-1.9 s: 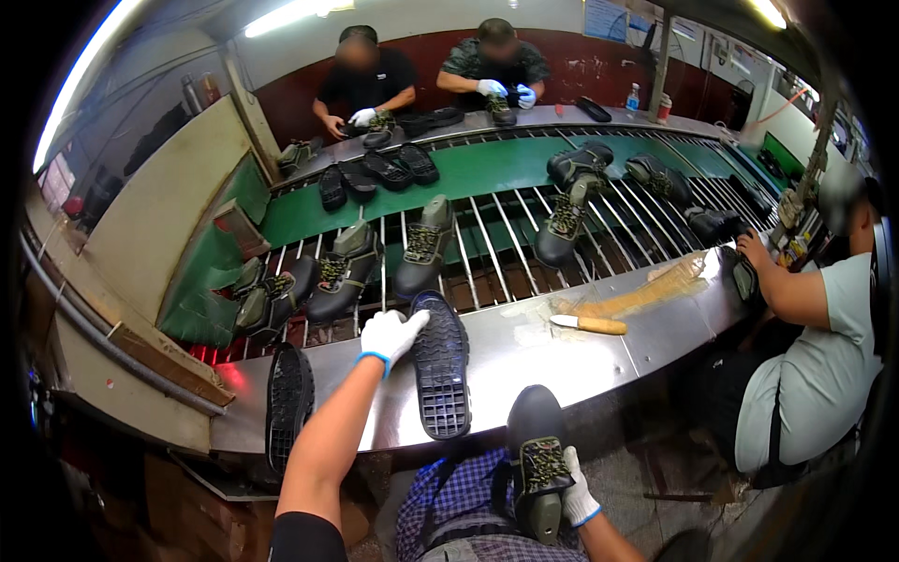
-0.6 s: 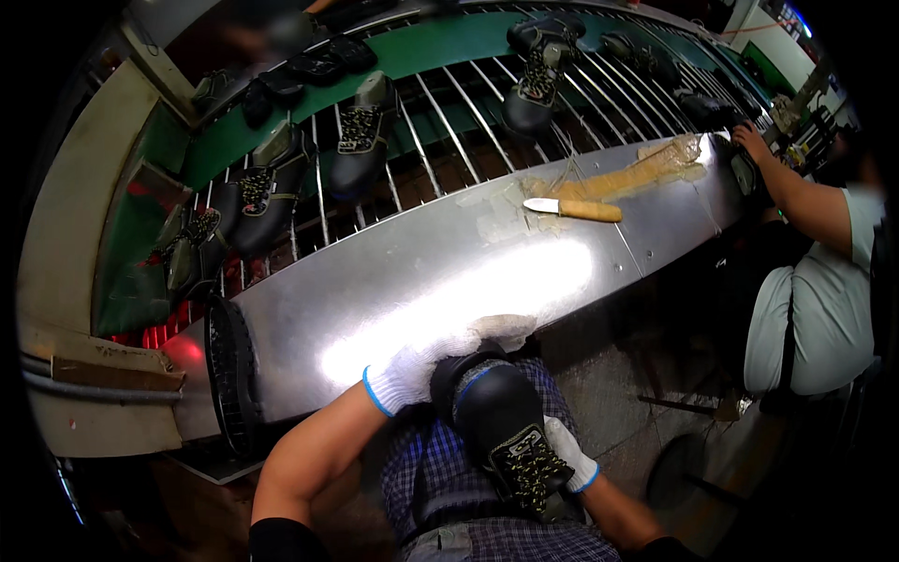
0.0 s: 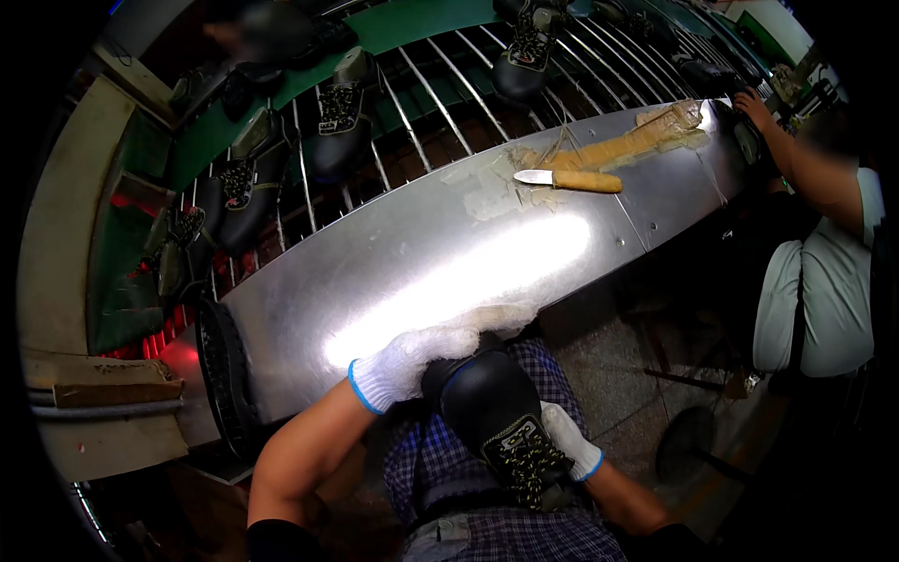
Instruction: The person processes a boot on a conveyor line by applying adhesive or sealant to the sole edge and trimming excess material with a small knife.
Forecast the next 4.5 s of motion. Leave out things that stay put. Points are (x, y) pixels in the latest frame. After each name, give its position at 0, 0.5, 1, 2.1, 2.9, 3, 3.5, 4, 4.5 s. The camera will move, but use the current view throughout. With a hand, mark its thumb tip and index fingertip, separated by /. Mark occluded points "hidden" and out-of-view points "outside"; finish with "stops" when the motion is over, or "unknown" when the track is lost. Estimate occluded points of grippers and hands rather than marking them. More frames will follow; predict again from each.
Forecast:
black boot with yellow laces: (506, 427) (504, 426) (476, 433) (501, 455) (505, 444) (507, 443) (389, 448) (407, 463) (385, 468)
black rubber sole: (441, 375) (447, 386) (467, 328) (490, 344) (504, 346) (514, 347) (391, 355) (403, 371) (386, 389)
left hand: (464, 331)/(516, 315) (489, 334)/(539, 321) (475, 443)/(454, 293) (474, 361)/(474, 320) (468, 441)/(458, 349) (482, 458)/(455, 358) (374, 438)/(311, 317) (378, 432)/(378, 354) (373, 429)/(370, 355)
right hand: (543, 406)/(499, 406) (543, 403)/(502, 404) (546, 404)/(488, 361) (498, 435)/(480, 327) (519, 421)/(499, 324) (516, 430)/(499, 325) (422, 386)/(423, 351) (452, 394)/(436, 353) (415, 417)/(414, 387)

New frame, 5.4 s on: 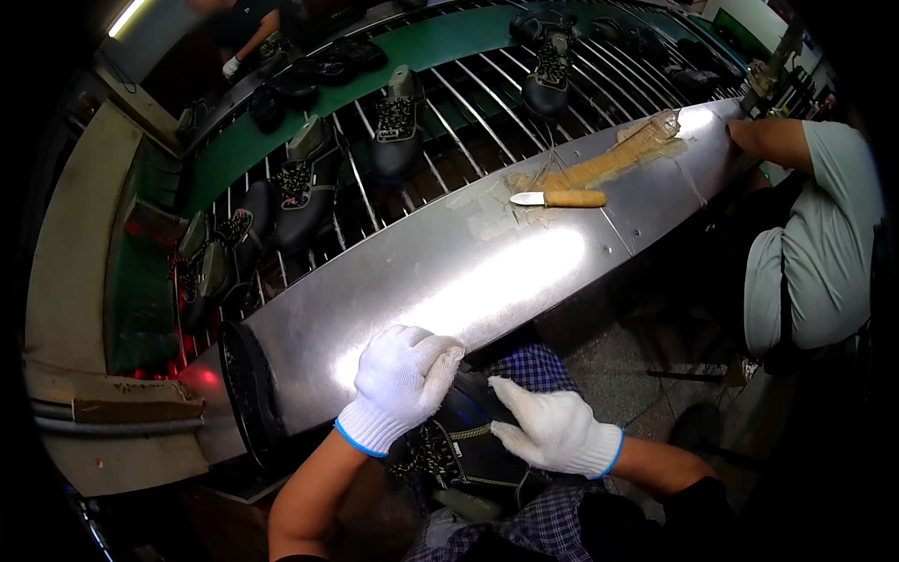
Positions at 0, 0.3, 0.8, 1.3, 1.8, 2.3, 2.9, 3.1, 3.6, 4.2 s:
black boot with yellow laces: (466, 450) (477, 454) (470, 458) (441, 448) (441, 437) (444, 436) (439, 460) (426, 461) (399, 443) (452, 408)
black rubber sole: (475, 384) (471, 379) (466, 384) (451, 384) (414, 350) (410, 358) (405, 370) (411, 383) (391, 385) (472, 432)
left hand: (453, 351)/(456, 347) (477, 395)/(455, 342) (465, 404)/(470, 358) (406, 354)/(413, 334) (387, 340)/(399, 322) (366, 338)/(380, 316) (366, 357)/(367, 324) (350, 373)/(349, 334) (397, 391)/(428, 372) (397, 345)/(425, 347)
right hand: (498, 425)/(497, 375) (510, 427)/(499, 368) (505, 429)/(493, 373) (506, 463)/(484, 419) (424, 363)/(417, 327) (376, 344)/(380, 333) (413, 387)/(398, 336) (449, 454)/(438, 356) (431, 499)/(415, 399) (498, 484)/(499, 416)

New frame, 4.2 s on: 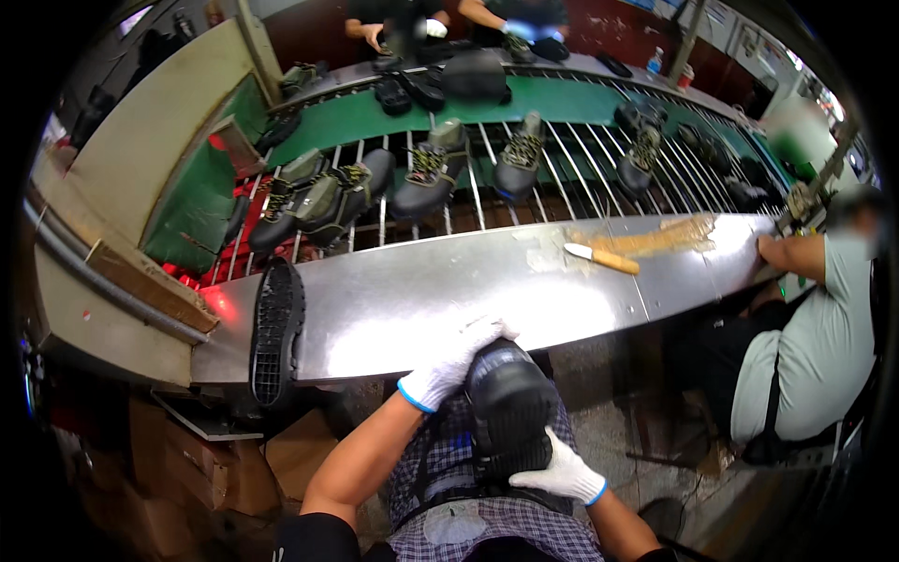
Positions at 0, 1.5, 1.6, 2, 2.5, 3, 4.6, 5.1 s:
black boot with yellow laces: (503, 393) (497, 378) (494, 376) (491, 375) (490, 382) (467, 418) (446, 407) (439, 404)
black rubber sole: (514, 419) (508, 436) (505, 432) (500, 414) (498, 416) (481, 465) (442, 468) (443, 468)
left hand: (491, 318)/(508, 329) (502, 460)/(485, 413) (500, 455)/(484, 407) (498, 440)/(470, 402) (498, 449)/(467, 405) (378, 394)/(396, 365) (454, 428)/(432, 363) (442, 498)/(422, 449)
right hand: (514, 480)/(526, 422) (508, 457)/(526, 402) (507, 453)/(524, 397) (507, 445)/(513, 380) (505, 438)/(510, 378) (486, 494)/(488, 442) (461, 492)/(483, 405) (449, 490)/(462, 441)

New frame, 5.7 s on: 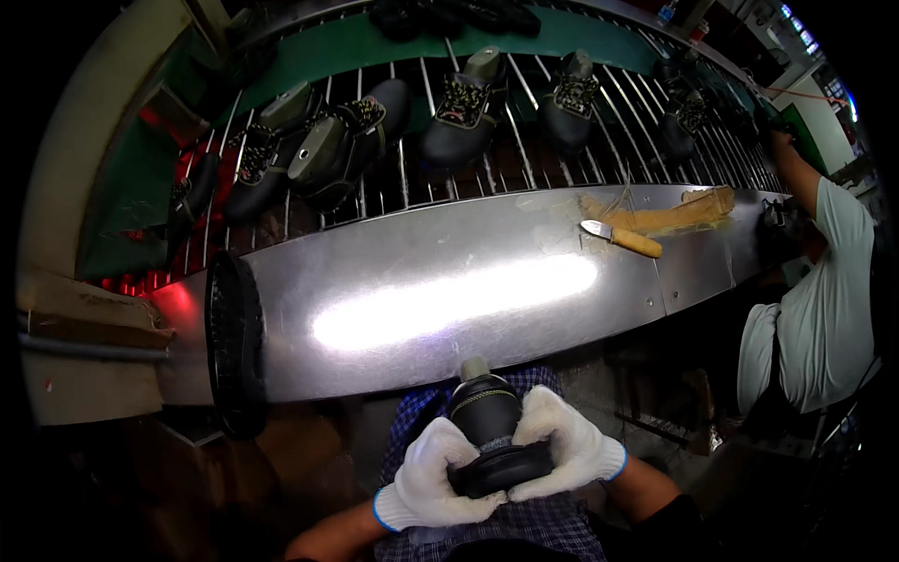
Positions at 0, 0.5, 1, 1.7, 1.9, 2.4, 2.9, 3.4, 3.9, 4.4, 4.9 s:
black boot with yellow laces: (487, 417) (496, 435) (495, 420) (448, 331) (431, 336) (434, 326) (454, 307) (449, 298) (469, 301) (454, 301) (374, 345)
black rubber sole: (501, 471) (504, 480) (519, 449) (449, 281) (434, 280) (439, 273) (466, 252) (465, 238) (490, 245) (490, 249) (345, 293)
small wooden-handled knife: (622, 237) (622, 237) (622, 237) (640, 218) (518, 343) (429, 396) (523, 308) (493, 283) (498, 298) (589, 269) (545, 318)
left hand: (501, 493)/(471, 462) (505, 510)/(468, 442) (481, 373)/(504, 360) (413, 393)/(366, 380) (414, 394)/(325, 325) (412, 376)/(360, 298) (436, 347)/(401, 245) (451, 331)/(425, 236) (450, 338)/(434, 250) (465, 312)/(459, 209) (329, 383)/(282, 287)
right hand: (511, 498)/(514, 443) (525, 506)/(510, 419) (508, 476)/(485, 398) (628, 230)/(630, 209) (510, 348)/(521, 320) (415, 405)/(440, 377) (506, 331)/(531, 302) (490, 303)/(513, 279) (485, 323)/(503, 307) (554, 287)/(563, 272) (537, 309)/(519, 286)

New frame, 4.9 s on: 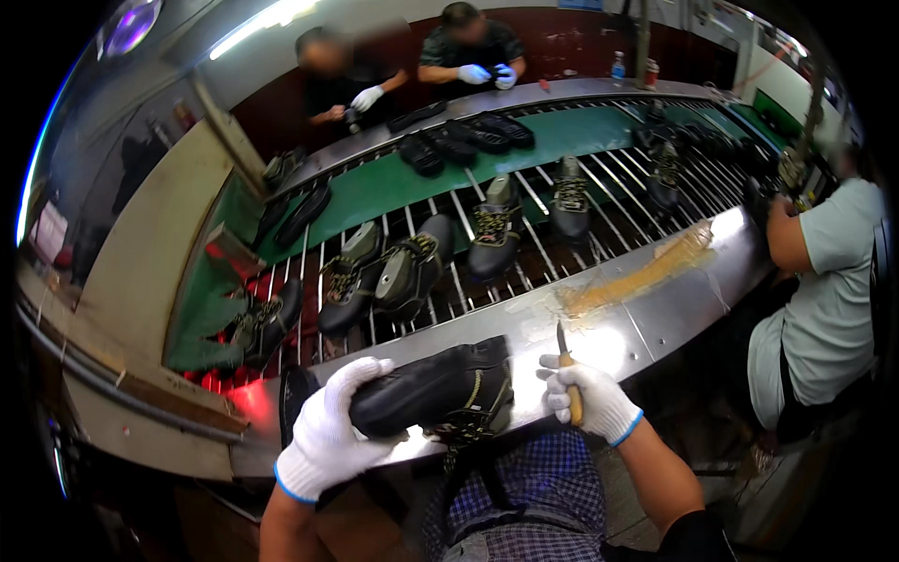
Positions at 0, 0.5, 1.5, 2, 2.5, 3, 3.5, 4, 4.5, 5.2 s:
black boot with yellow laces: (442, 396) (424, 407) (438, 396) (442, 396) (427, 411) (412, 393) (409, 435) (466, 360) (619, 197) (622, 199)
black rubber sole: (421, 365) (442, 368) (378, 401) (366, 413) (432, 382) (432, 352) (439, 391) (521, 368) (628, 250) (628, 256)
small wooden-handled knife: (570, 377) (476, 406) (498, 384) (526, 364) (548, 365) stops
black boot with yellow laces: (664, 178) (664, 178) (664, 178) (664, 178) (664, 178) (664, 178) (664, 178) (664, 178) (664, 178) (689, 184)
left hand: (413, 429)/(383, 362) (407, 418)/(392, 365) (467, 416)/(444, 343) (461, 418)/(441, 352) (468, 469)/(466, 435) (438, 432)/(417, 390) (441, 479)/(450, 463) (414, 444)/(408, 407) (420, 427)/(408, 395) (419, 416)/(411, 388)
right hand: (558, 368)/(546, 357) (490, 428)/(481, 390) (509, 405)/(504, 376) (519, 382)/(514, 352) (489, 382)/(467, 376) (464, 368)/(454, 339) (448, 391)/(454, 390) (512, 329)/(483, 334) (645, 209)/(645, 209) (697, 185)/(694, 205)

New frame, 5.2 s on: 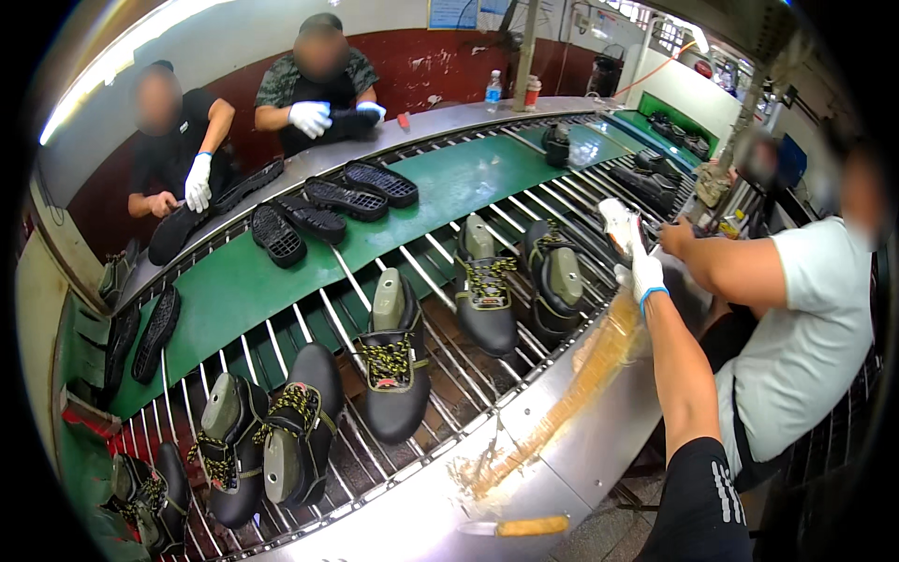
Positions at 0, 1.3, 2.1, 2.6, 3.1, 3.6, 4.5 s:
black boot with yellow laces: (621, 232) outside outside outside outside outside outside
left hand: outside (205, 555)/(176, 545) outside outside outside outside outside
right hand: (633, 234)/(625, 254) (526, 553)/(491, 561) outside outside outside outside outside

